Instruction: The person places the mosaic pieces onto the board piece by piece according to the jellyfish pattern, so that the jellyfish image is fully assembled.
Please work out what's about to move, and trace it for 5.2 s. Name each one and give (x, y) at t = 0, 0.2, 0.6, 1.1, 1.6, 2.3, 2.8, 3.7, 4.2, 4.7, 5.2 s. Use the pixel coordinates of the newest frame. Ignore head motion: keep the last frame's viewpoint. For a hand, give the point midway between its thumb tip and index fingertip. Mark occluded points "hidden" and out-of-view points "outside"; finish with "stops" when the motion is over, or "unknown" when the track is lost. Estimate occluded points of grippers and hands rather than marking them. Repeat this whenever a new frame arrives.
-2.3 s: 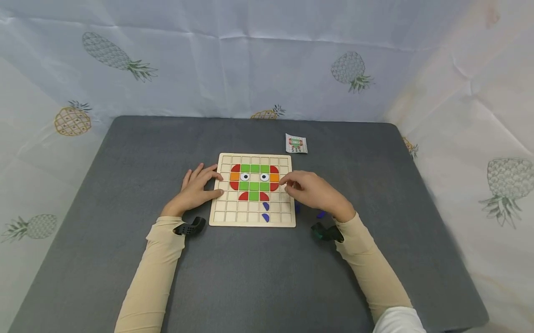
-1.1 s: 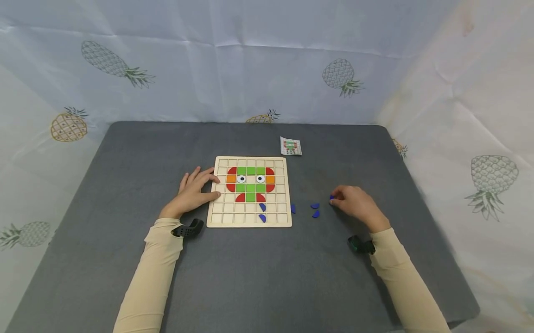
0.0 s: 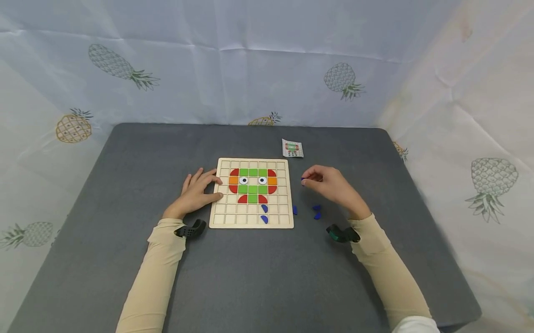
blue semicircle mosaic piece: (303, 179) (291, 179) (269, 184) (256, 197) (253, 208) stops
blue semicircle mosaic piece: (295, 210) (295, 210) (295, 210) (295, 210) (295, 210) (295, 210) (295, 210) (295, 210) (295, 209) (291, 197) (284, 190)
right hand: (304, 182) (292, 181) (268, 185) (254, 199) (252, 208) (254, 206) (275, 186) (299, 202) (295, 212) (299, 207) (286, 192)

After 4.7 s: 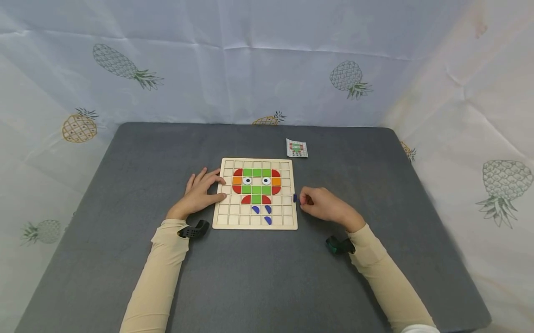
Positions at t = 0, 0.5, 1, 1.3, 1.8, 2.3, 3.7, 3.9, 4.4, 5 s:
blue semicircle mosaic piece: (295, 198) (288, 191) (286, 193) (282, 193) (264, 204) (257, 218) stops
right hand: (303, 209) (290, 193) (287, 196) (280, 197) (261, 206) (252, 220) (252, 210) (255, 206) (267, 217) (278, 207)

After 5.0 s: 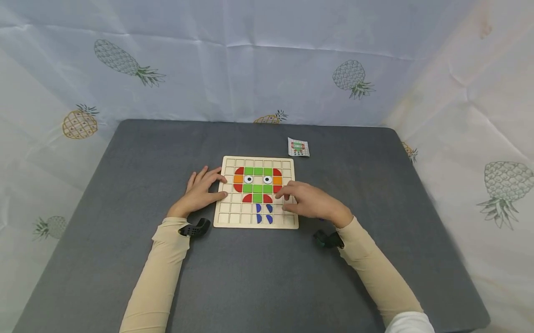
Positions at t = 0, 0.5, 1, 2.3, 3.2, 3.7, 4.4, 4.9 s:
right hand: (279, 206) (268, 207) (262, 210) (261, 215) (321, 202) (325, 211) (318, 213) (319, 205)

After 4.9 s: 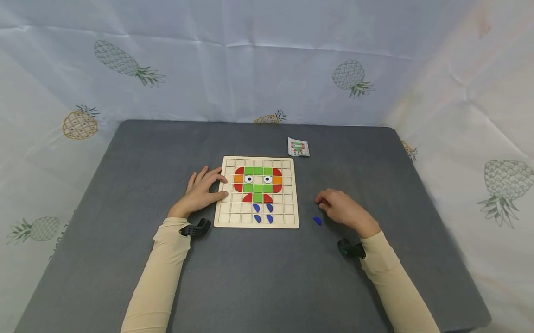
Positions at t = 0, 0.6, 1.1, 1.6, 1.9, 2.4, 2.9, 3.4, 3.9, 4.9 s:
blue semicircle mosaic piece: (320, 204) (306, 173) (282, 171) (255, 182) (247, 194) (247, 207) stops
right hand: (318, 205) (307, 174) (280, 172) (255, 186) (248, 197) (247, 209) (249, 211) (267, 188) (301, 191) (317, 223)

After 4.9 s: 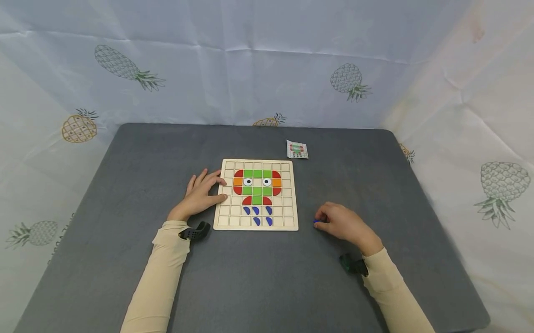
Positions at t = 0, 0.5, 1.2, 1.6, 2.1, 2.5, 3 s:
blue semicircle mosaic piece: (317, 222) (305, 215) (260, 211) (247, 215) (245, 220) stops
right hand: (316, 225) (302, 217) (256, 214) (243, 218) stops

